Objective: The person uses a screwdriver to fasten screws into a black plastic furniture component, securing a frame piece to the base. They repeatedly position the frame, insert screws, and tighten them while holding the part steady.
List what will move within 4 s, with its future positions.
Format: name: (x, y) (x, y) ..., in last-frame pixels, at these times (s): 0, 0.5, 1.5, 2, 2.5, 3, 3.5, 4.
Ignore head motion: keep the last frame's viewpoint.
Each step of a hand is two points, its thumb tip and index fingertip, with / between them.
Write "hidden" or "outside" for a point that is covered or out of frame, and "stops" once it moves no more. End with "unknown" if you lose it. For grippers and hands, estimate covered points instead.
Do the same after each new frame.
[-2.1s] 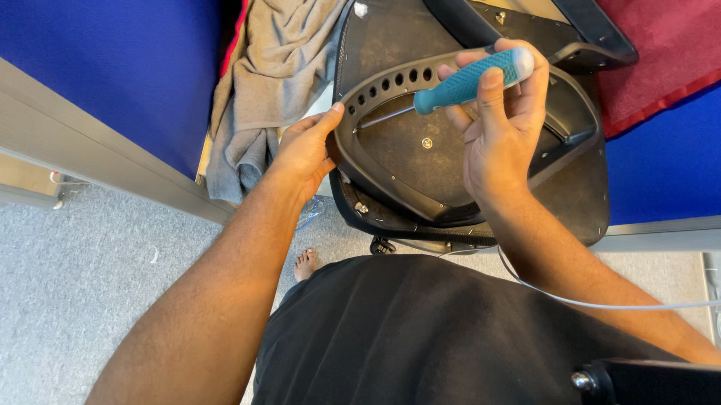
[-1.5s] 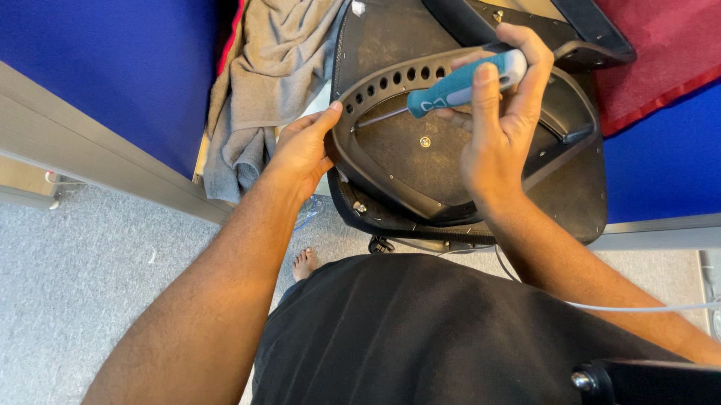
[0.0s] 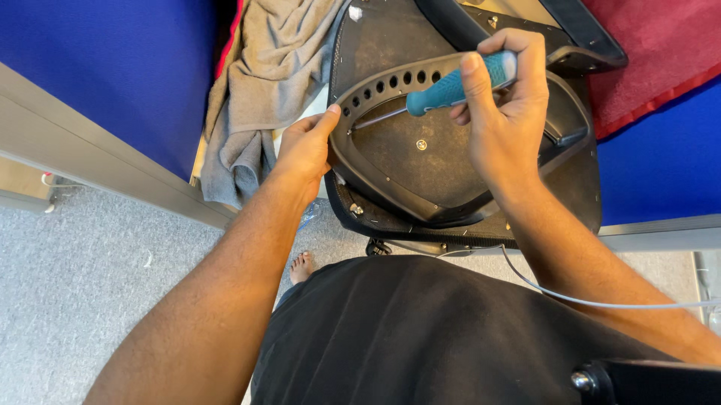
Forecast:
teal-handled screwdriver: (442, 93) (436, 92) (432, 90) (429, 83) (424, 81) (417, 79) (424, 83) (416, 83)
left hand: (333, 108)/(341, 119) (345, 132)/(336, 115) (341, 133)/(342, 117) stops
right hand: (464, 56)/(482, 45) (467, 69)/(482, 52) (459, 63)/(473, 27) (461, 72)/(485, 10) (445, 67)/(476, 2) (451, 64)/outside (453, 52)/(473, 0) (450, 67)/(468, 5)

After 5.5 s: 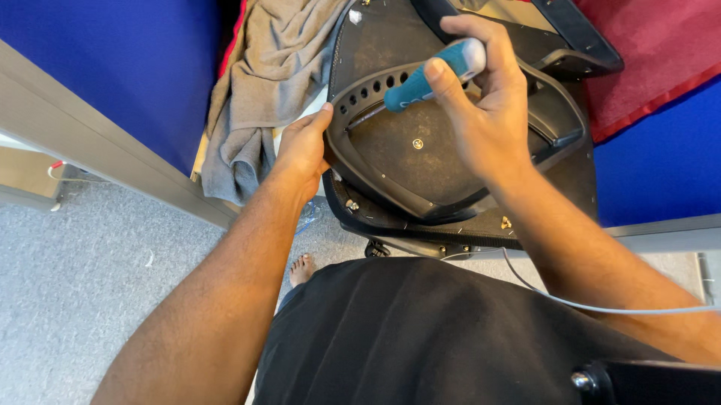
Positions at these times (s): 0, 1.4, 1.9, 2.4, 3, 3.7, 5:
teal-handled screwdriver: (419, 87) (638, 122) (612, 134) (672, 155) (700, 169) (644, 222) (626, 210)
black plastic armrest frame: (368, 90) (246, 21) (243, 17) (235, 21) stops
black plastic armrest frame: (550, 58) (550, 58) (550, 58) (550, 58) outside (490, 167) (494, 195)
left hand: (326, 105)/(341, 114) (226, 63)/(263, 81) (267, 45)/(238, 81) (507, 84)/(528, 23) (511, 85)/(506, 35) (533, 238)/(518, 182) (425, 81)/(423, 93)
right hand: (427, 69)/(445, 29) outside (688, 108)/(664, 102) outside/(720, 133) outside (636, 173)/(627, 183) (601, 166)/(599, 177)

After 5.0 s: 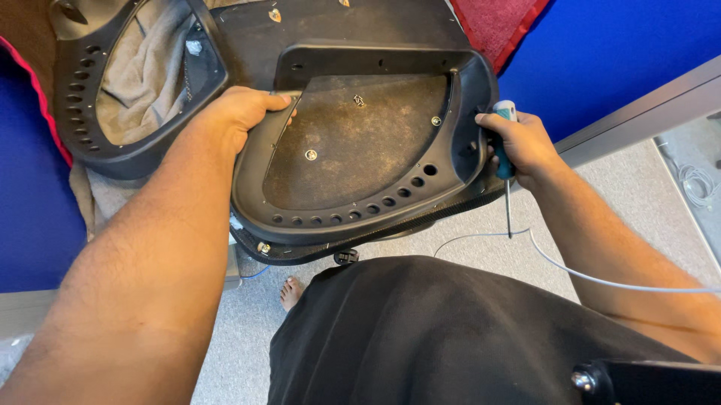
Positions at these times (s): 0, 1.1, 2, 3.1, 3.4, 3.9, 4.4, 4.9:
teal-handled screwdriver: (505, 163) (349, 163) (356, 189) (356, 189) (356, 189) (356, 189) (356, 189) (365, 160)
black plastic armrest frame: (363, 211) (358, 220) (356, 220) (355, 229) (355, 229) (354, 229) (353, 226) (355, 223)
right hand: (482, 118)/(485, 129) (347, 151)/(344, 126) (360, 97)/(364, 94) (298, 100)/(299, 105) (293, 100)/(298, 108) (297, 101)/(302, 106) (312, 97)/(314, 102) (384, 176)/(357, 152)

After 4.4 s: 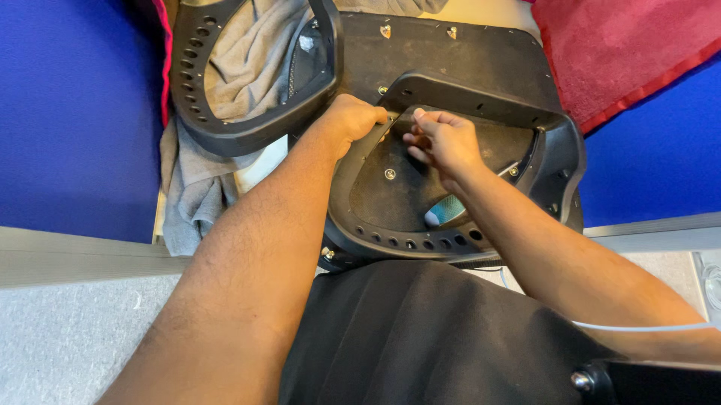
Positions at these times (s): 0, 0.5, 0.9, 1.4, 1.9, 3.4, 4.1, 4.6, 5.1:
teal-handled screwdriver: (455, 206) (472, 185) (475, 51) (448, 53) (438, 50) (439, 51) (453, 61) (453, 57) (453, 64)
right hand: (414, 116)/(414, 121) (466, 204)/(447, 176) (476, 37)/outside (445, 44)/outside (427, 37)/outside (450, 4)/outside outside (463, 15)/(460, 3) (452, 19)/outside

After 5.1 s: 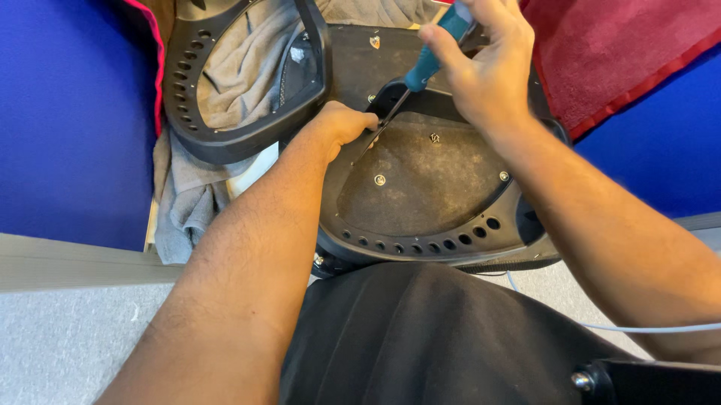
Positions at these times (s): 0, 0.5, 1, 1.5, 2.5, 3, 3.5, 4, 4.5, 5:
teal-handled screwdriver: (424, 70) (415, 62) (434, 67) (539, 141) (544, 201) (539, 200) (526, 193) (530, 196) stops
black plastic armrest frame: (410, 247) (411, 248) (409, 245) (419, 241) (418, 232) stops
left hand: (378, 124)/(369, 130) (379, 124)/(373, 133) (377, 123)/(369, 131) (377, 127)/(358, 115) (424, 137)/(428, 132) (398, 127)/(395, 124) (363, 158)/(359, 148) (358, 156)/(356, 138) (351, 156)/(347, 150) (359, 158)/(348, 152)
right hand: (429, 29)/(447, 8) (406, 27)/outside (442, 35)/outside (498, 87)/(506, 77) (488, 151)/(489, 150) (486, 147)/(488, 145) (471, 148)/(471, 140) (478, 145)/(477, 138) (480, 143)/(480, 134) (481, 141)/(481, 133)

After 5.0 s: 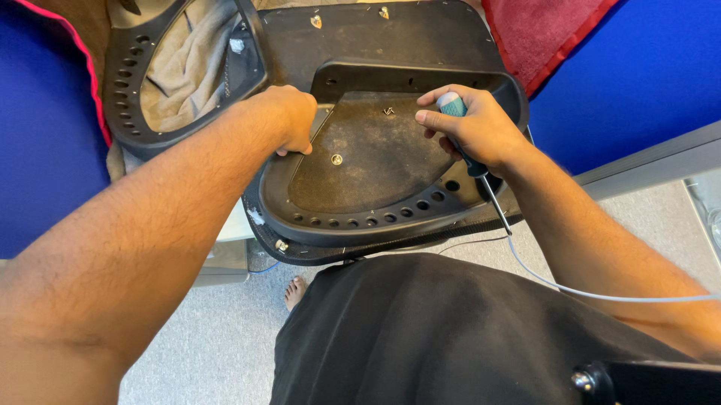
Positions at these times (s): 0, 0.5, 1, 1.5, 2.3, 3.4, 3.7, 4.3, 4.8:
teal-handled screwdriver: (477, 166) (474, 165) (466, 143) (341, 75) (311, 93) (331, 84) (336, 84) (335, 86) (326, 91)
left hand: (302, 149)/(289, 144) (305, 155)/(296, 147) (293, 140)/(273, 144) (288, 146)/(291, 155) stops
right hand: (419, 118)/(420, 109) (416, 117)/(416, 109) (448, 71)/(423, 67) (363, 33)/(363, 1) (322, 71)/(330, 31) (345, 47)/(356, 9) (352, 43)/(366, 1) (355, 51)/(364, 2) (343, 48)/(341, 14)

